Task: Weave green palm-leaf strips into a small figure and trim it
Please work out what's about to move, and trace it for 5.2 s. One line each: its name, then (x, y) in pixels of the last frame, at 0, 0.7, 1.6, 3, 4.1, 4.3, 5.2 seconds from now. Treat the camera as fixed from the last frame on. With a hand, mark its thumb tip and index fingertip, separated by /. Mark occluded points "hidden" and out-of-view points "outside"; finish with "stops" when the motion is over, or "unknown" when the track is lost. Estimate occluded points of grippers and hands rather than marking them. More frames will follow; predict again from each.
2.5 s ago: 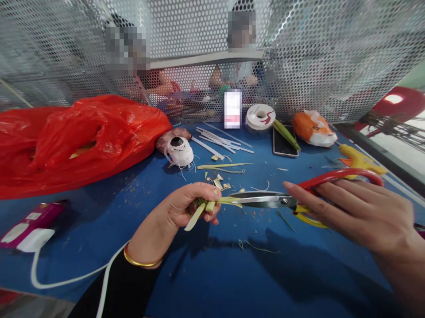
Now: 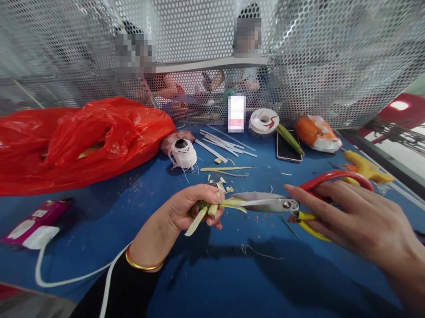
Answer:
scissors with red and yellow handles: (295, 206) (295, 206) (274, 211) (301, 191) (298, 196) (297, 198) (295, 202)
woven green palm-leaf figure: (210, 209) (209, 209) (221, 182) (221, 199) (218, 200) (221, 203) (220, 209)
left hand: (219, 202)/(220, 207) (218, 203)/(220, 207) (223, 174)/(221, 175) (228, 192)/(227, 195) (225, 192)/(226, 195) (227, 197)/(227, 201) (227, 201)/(228, 206)
right hand: (311, 213)/(282, 189) (306, 210)/(288, 189) (264, 222)/(257, 197) (304, 195)/(295, 175) (306, 198)/(286, 185) (305, 199)/(284, 184) (301, 208)/(286, 184)

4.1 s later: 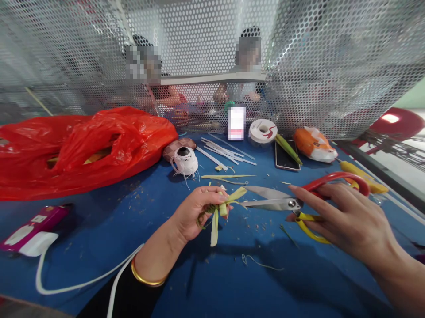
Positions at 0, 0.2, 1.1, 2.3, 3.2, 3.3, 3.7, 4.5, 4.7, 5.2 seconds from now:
scissors with red and yellow handles: (297, 205) (296, 207) (295, 212) (291, 218) (291, 220) (291, 219) (289, 220) (271, 202) (274, 201) (300, 218)
woven green palm-leaf figure: (220, 208) (223, 211) (222, 217) (219, 216) (219, 216) (218, 216) (220, 218) (236, 206) (239, 208) (239, 209)
left hand: (227, 200)/(228, 203) (229, 205)/(229, 209) (229, 209)/(230, 214) (228, 208)/(232, 215) (227, 209)/(228, 212) (226, 208)/(229, 212) (227, 210)/(231, 214) (241, 199)/(238, 202) (245, 203)/(242, 204) (246, 205)/(243, 206)
right hand: (306, 208)/(286, 194) (305, 209)/(284, 193) (301, 217)/(285, 193) (301, 220)/(284, 199) (302, 221)/(285, 202) (301, 224)/(283, 202) (300, 225)/(282, 204) (283, 211)/(268, 194) (288, 210)/(277, 191) (243, 197)/(245, 205)

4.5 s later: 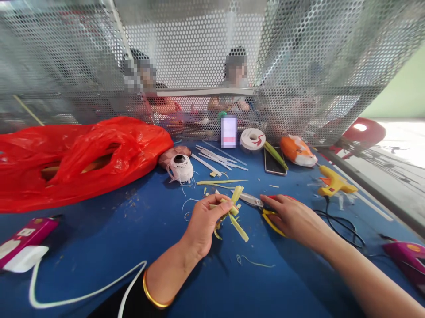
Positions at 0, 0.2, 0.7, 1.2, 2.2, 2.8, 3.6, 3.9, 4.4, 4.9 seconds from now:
scissors with red and yellow handles: (262, 205) (264, 204) (284, 216) stops
woven green palm-leaf figure: (230, 208) (232, 210) (232, 211) (240, 214) (239, 213) (239, 215) (239, 213) (237, 212) (197, 181) (184, 180)
left hand: (234, 202)/(231, 205) (238, 205)/(235, 207) (239, 207)/(236, 208) (246, 213)/(245, 212) (237, 204)/(242, 207) (242, 210)/(243, 209) (243, 212)/(239, 214) (244, 212)/(239, 212) (200, 177)/(200, 178) (188, 172)/(189, 172)
right hand: (273, 213)/(259, 198) (277, 211)/(267, 195) (236, 200)/(238, 208) (244, 200)/(248, 212) (246, 204)/(245, 213) (247, 205)/(248, 216) (241, 204)/(243, 213) (238, 205)/(242, 211) (239, 203)/(238, 201) (203, 219)/(201, 219)

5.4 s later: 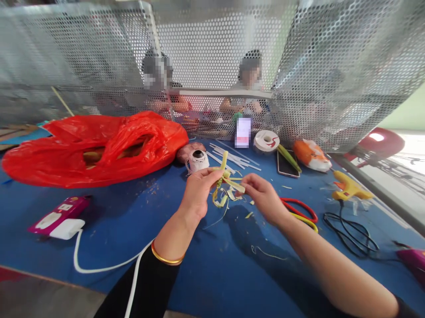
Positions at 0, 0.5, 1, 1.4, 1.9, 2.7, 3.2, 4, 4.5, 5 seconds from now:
woven green palm-leaf figure: (223, 178) (248, 196) (256, 209) (252, 208) (252, 205) (252, 206) (265, 224) (252, 201) (251, 209) (263, 222)
short piece of thin thread: (258, 192) (265, 197) (267, 199) (265, 200) (264, 201) (260, 207) (268, 214) (259, 204) (254, 208) (265, 214)
left hand: (225, 171)/(226, 172) (253, 193)/(253, 195) (261, 203)/(263, 207) (257, 198)/(258, 202) (260, 198)/(263, 199) (255, 204)/(252, 200) (271, 228)/(264, 217) (255, 198)/(253, 195) (251, 207)/(253, 207) (269, 225)/(262, 215)
right hand: (241, 183)/(241, 188) (265, 194)/(268, 200) (268, 193)/(268, 198) (267, 198)/(266, 202) (267, 197)/(269, 206) (267, 206)/(262, 210) (266, 210)/(270, 217) (266, 207)/(258, 210) (263, 210)/(255, 215) (263, 209)/(267, 211)

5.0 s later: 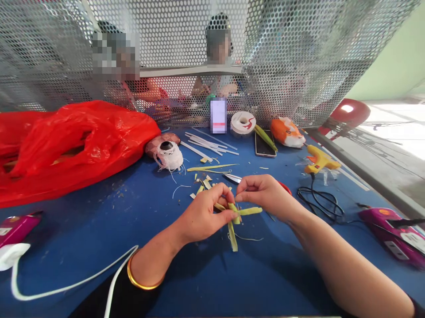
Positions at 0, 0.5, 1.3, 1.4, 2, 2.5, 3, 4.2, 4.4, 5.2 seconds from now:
woven green palm-leaf figure: (232, 213) (220, 190) (224, 200) (225, 202) (225, 195) (224, 195) (222, 194) (222, 197) (222, 197) (218, 199)
short piece of thin thread: (236, 202) (228, 191) (229, 194) (231, 194) hidden hidden hidden hidden hidden hidden
left hand: (239, 214)/(232, 205) (223, 186)/(222, 184) (226, 199)/(226, 193) (229, 204)/(227, 193) (229, 193)/(227, 188) (226, 192)/(224, 189) (223, 191)/(222, 188) (227, 187)/(223, 189) stops
right hand: (234, 198)/(239, 199) (233, 190)/(228, 196) (236, 194)/(231, 199) (236, 190)/(232, 197) (229, 189)/(231, 197) (236, 197)/(229, 205) (233, 195)/(228, 200) (231, 190)/(228, 195) (232, 194)/(227, 200) (224, 191)/(223, 187)

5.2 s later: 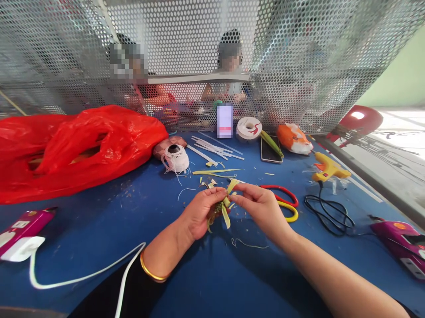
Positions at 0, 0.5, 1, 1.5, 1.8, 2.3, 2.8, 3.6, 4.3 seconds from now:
left hand: (230, 191)/(229, 193) (231, 195)/(235, 197) (228, 198)/(234, 190) (237, 195)/(239, 196) (230, 188)/(231, 189) (233, 193)/(237, 201) (233, 194)/(235, 202) (235, 196)/(236, 200) (231, 208)/(231, 203)
right hand: (230, 195)/(228, 191) (231, 196)/(230, 197) (233, 189)/(237, 196) (232, 189)/(235, 197) (233, 190)/(238, 200) (237, 190)/(237, 205) (232, 204)/(231, 203) (235, 190)/(237, 197) (230, 192)/(233, 199)

